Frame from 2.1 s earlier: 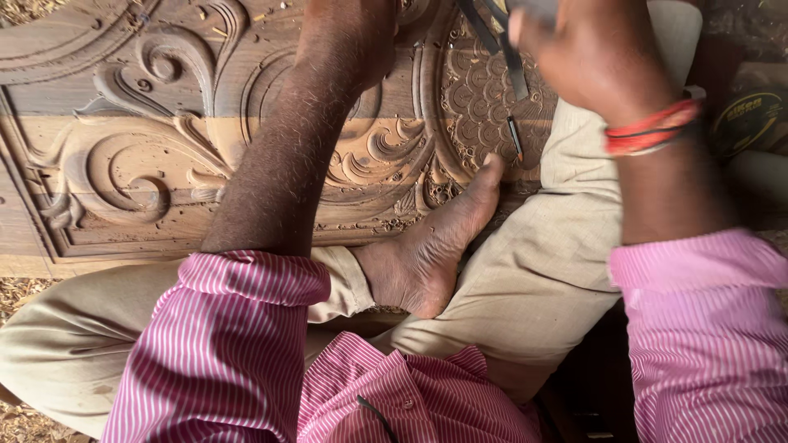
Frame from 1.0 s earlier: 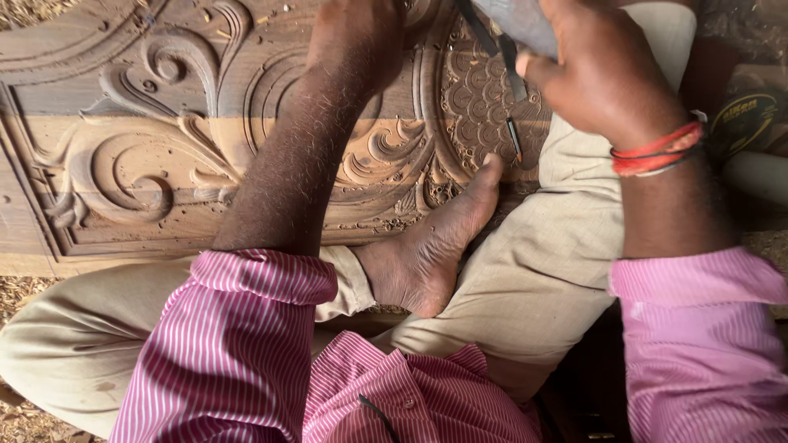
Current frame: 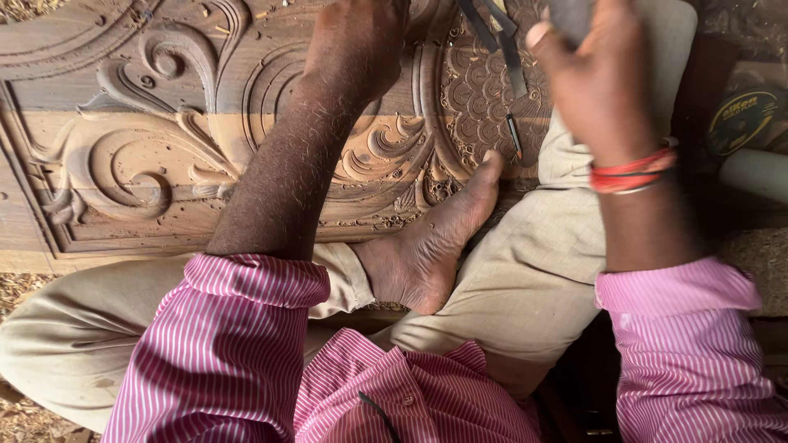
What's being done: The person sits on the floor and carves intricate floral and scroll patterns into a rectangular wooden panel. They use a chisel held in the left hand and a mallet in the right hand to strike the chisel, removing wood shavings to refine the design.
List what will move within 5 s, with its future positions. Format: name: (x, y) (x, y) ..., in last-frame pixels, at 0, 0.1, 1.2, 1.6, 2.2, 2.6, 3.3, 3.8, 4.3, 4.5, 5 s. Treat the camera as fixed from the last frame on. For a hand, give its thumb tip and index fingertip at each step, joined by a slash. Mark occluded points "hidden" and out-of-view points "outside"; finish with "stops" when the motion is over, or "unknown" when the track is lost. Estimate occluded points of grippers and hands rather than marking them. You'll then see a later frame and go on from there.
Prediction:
thin metal carving chisel: hidden hidden (412, 9) (414, 11) (418, 19) (420, 20) (422, 29) (423, 38) (430, 46) (431, 48) (435, 53)
flat dark wooden bar mallet: (569, 15) (508, 23) (500, 31) (508, 33) (539, 38) (495, 49) (506, 52) (513, 63) (569, 77) (507, 78) (560, 93)
left hand: (374, 35)/(388, 10) (375, 42)/(384, 17) (372, 45)/(386, 25) (374, 53)/(389, 30) (379, 54)/(396, 33) (382, 58)/(399, 37) (387, 58)/(401, 44) (391, 61)/(401, 51) (395, 69)/(402, 61) (396, 73)/(404, 61) (411, 70)/(411, 60)
right hand: (527, 33)/outside (533, 48)/outside (517, 100)/(532, 5) (526, 106)/(545, 15) (523, 86)/outside (501, 117)/(526, 24) (501, 116)/(541, 21) (519, 139)/(552, 59) (528, 118)/(594, 45) (509, 150)/(542, 63) (521, 136)/(569, 65)

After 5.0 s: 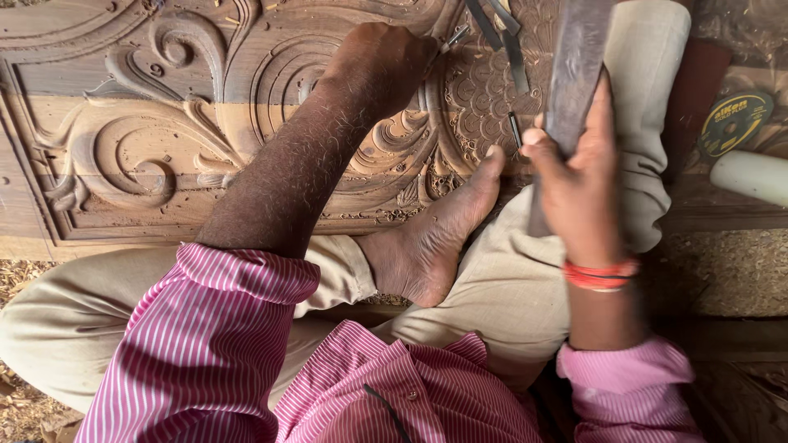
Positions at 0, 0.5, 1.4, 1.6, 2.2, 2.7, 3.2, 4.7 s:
thin metal carving chisel: (443, 49) (445, 57) (444, 67) (442, 74) (445, 77) (448, 77) (450, 94) (255, 130)
flat dark wooden bar mallet: (570, 94) (504, 100) (542, 110) (494, 114) (568, 114) (496, 129) (528, 130) (507, 127)
left hand: (419, 66)/(419, 55) (426, 69)/(422, 60) (418, 80)/(429, 67) (422, 83)/(419, 78) (421, 83)/(420, 78) (412, 85)/(420, 80) (409, 90)/(415, 88) (279, 132)/(274, 126)
right hand: (530, 135)/(579, 67) (496, 173)/(530, 98) (513, 162)/(565, 96) (508, 166)/(566, 104) (520, 167)/(587, 118) (476, 195)/(524, 125) (501, 187)/(553, 134) (474, 167)/(517, 111)

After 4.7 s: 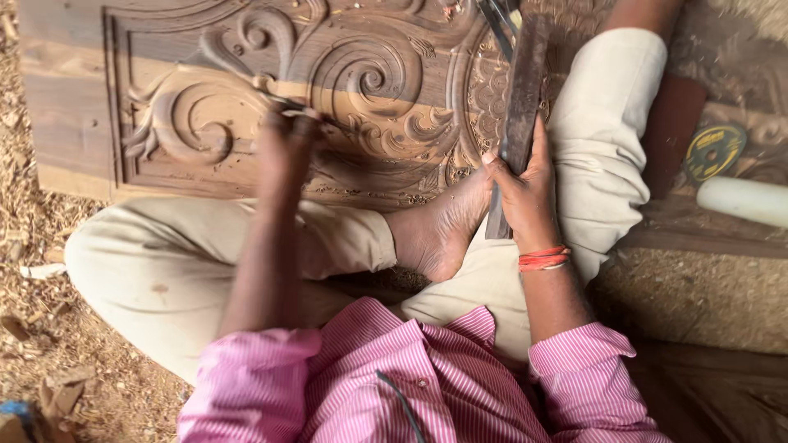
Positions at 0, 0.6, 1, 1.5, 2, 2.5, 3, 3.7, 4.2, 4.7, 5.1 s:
thin metal carving chisel: (291, 107) (296, 94) (301, 90) (297, 83) (315, 91) (312, 85) (319, 93) (317, 95) (325, 101) stops
flat dark wooden bar mallet: (518, 123) (513, 115) (464, 95) (266, 41) (286, 58) (230, 67) (266, 58) (225, 72) (278, 71) (232, 89) (234, 94)
left hand: (312, 111)/(307, 106) (315, 102)/(302, 95) (321, 98)/(305, 93) (320, 90)/(310, 90) (328, 93)/(304, 87) (331, 101)/(302, 89) (328, 97)/(308, 92) (328, 100)/(310, 95) (333, 103)/(311, 100) (338, 105)/(317, 106) (339, 108)/(322, 108)
right hand: (486, 157)/(528, 111) (485, 149)/(516, 100) (448, 164)/(484, 95) (290, 71)/(242, 3) (319, 54)/(256, 39) (284, 78)/(225, 48) (294, 61)/(227, 41) (277, 79)/(199, 48) (296, 61)/(232, 61) (289, 86)/(212, 69) (278, 71)/(211, 78)

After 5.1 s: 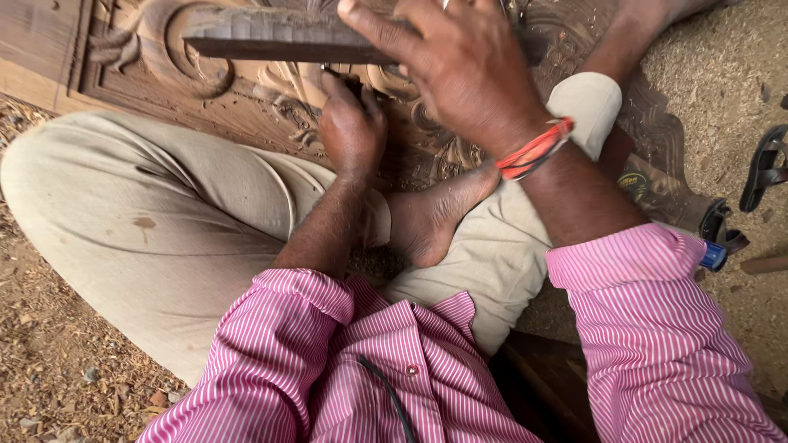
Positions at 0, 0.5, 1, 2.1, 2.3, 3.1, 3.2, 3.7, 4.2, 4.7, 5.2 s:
thin metal carving chisel: (345, 80) (356, 104) hidden (446, 117) (447, 115) (440, 116) (439, 118) (435, 125) (440, 115) (379, 51) (313, 78)
flat dark wooden bar mallet: (359, 39) (397, 65) (503, 103) (491, 153) (521, 163) (513, 166) (503, 166) (479, 159) (491, 167) (508, 147) (494, 154)
left hand: (364, 91)/(344, 83) (366, 92)/(355, 93) (374, 43)/(364, 28) (429, 99)/(440, 111) (430, 99)/(420, 102) (425, 95)/(447, 111) (433, 115)/(438, 109) (419, 104)/(419, 112) (415, 95)/(408, 98) (386, 62)/(388, 49) (312, 58)/(310, 74)
right hand: (413, 41)/(352, 12) (409, 68)/(360, 53) (481, 152)/(491, 109) (469, 172)/(490, 147) (498, 164)/(518, 152) (488, 169)/(516, 161) (471, 170)/(512, 155) (457, 175)/(487, 155) (471, 179)/(497, 162) (473, 170)/(501, 144) (472, 172)/(477, 154)

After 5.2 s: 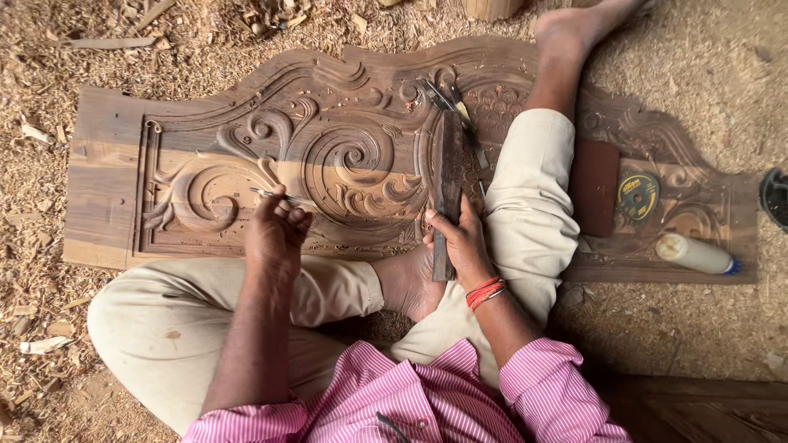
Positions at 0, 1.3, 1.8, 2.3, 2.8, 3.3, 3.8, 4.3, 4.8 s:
thin metal carving chisel: (283, 198) (271, 180) (334, 103) (344, 107) (341, 108) (343, 112) stops
flat dark wooden bar mallet: (447, 191) (446, 191) (439, 186) (435, 165) (408, 53) (401, 57) (390, 70) (397, 51) (393, 71)
left hand: (277, 187)/(281, 197) (266, 180)/(259, 168) (331, 112)/(328, 111) (341, 116)/(345, 109) (340, 109)/(346, 105) (345, 113)/(349, 106) stops
right hand: (430, 213)/(437, 196) (427, 216)/(435, 201) (425, 215)/(430, 205) (434, 211)/(434, 195) (403, 84)/(406, 52) (398, 88)/(393, 56) (409, 100)/(392, 57) (385, 72)/(384, 29) (409, 98)/(392, 60)

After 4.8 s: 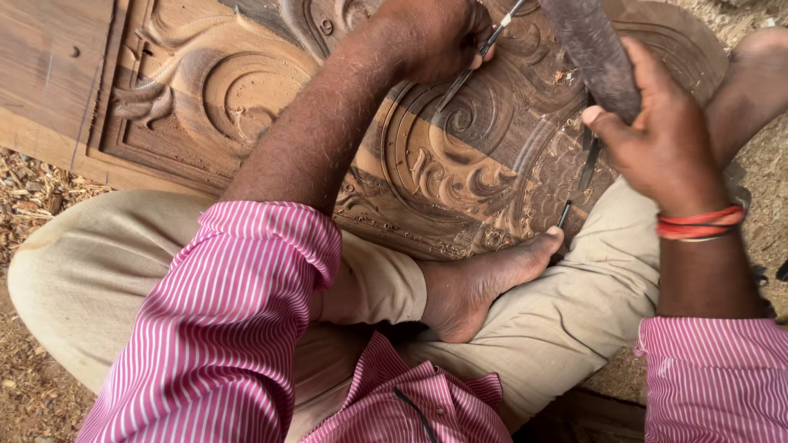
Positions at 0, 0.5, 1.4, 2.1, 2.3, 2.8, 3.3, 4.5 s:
thin metal carving chisel: (479, 55) (475, 61) (467, 60) (461, 59) (457, 61) (459, 53) (444, 73) (343, 92)
flat dark wooden bar mallet: (603, 64) (641, 57) (589, 63) (590, 62) (638, 58) (607, 58) (609, 91) (557, 231)
left hand: (479, 51)/(484, 51) (482, 52)/(470, 54) (468, 55)/(463, 52) (459, 59)/(453, 54) (456, 56)/(450, 53) (451, 64)/(447, 54) (441, 83)/(436, 75) (355, 90)/(350, 90)
right hand: (592, 115)/(614, 48) (598, 90)/(628, 27) (585, 118)/(615, 36) (605, 95)/(627, 33) (594, 85)/(619, 41) (589, 92)/(619, 12) (579, 145)/(614, 66) (536, 237)/(525, 242)

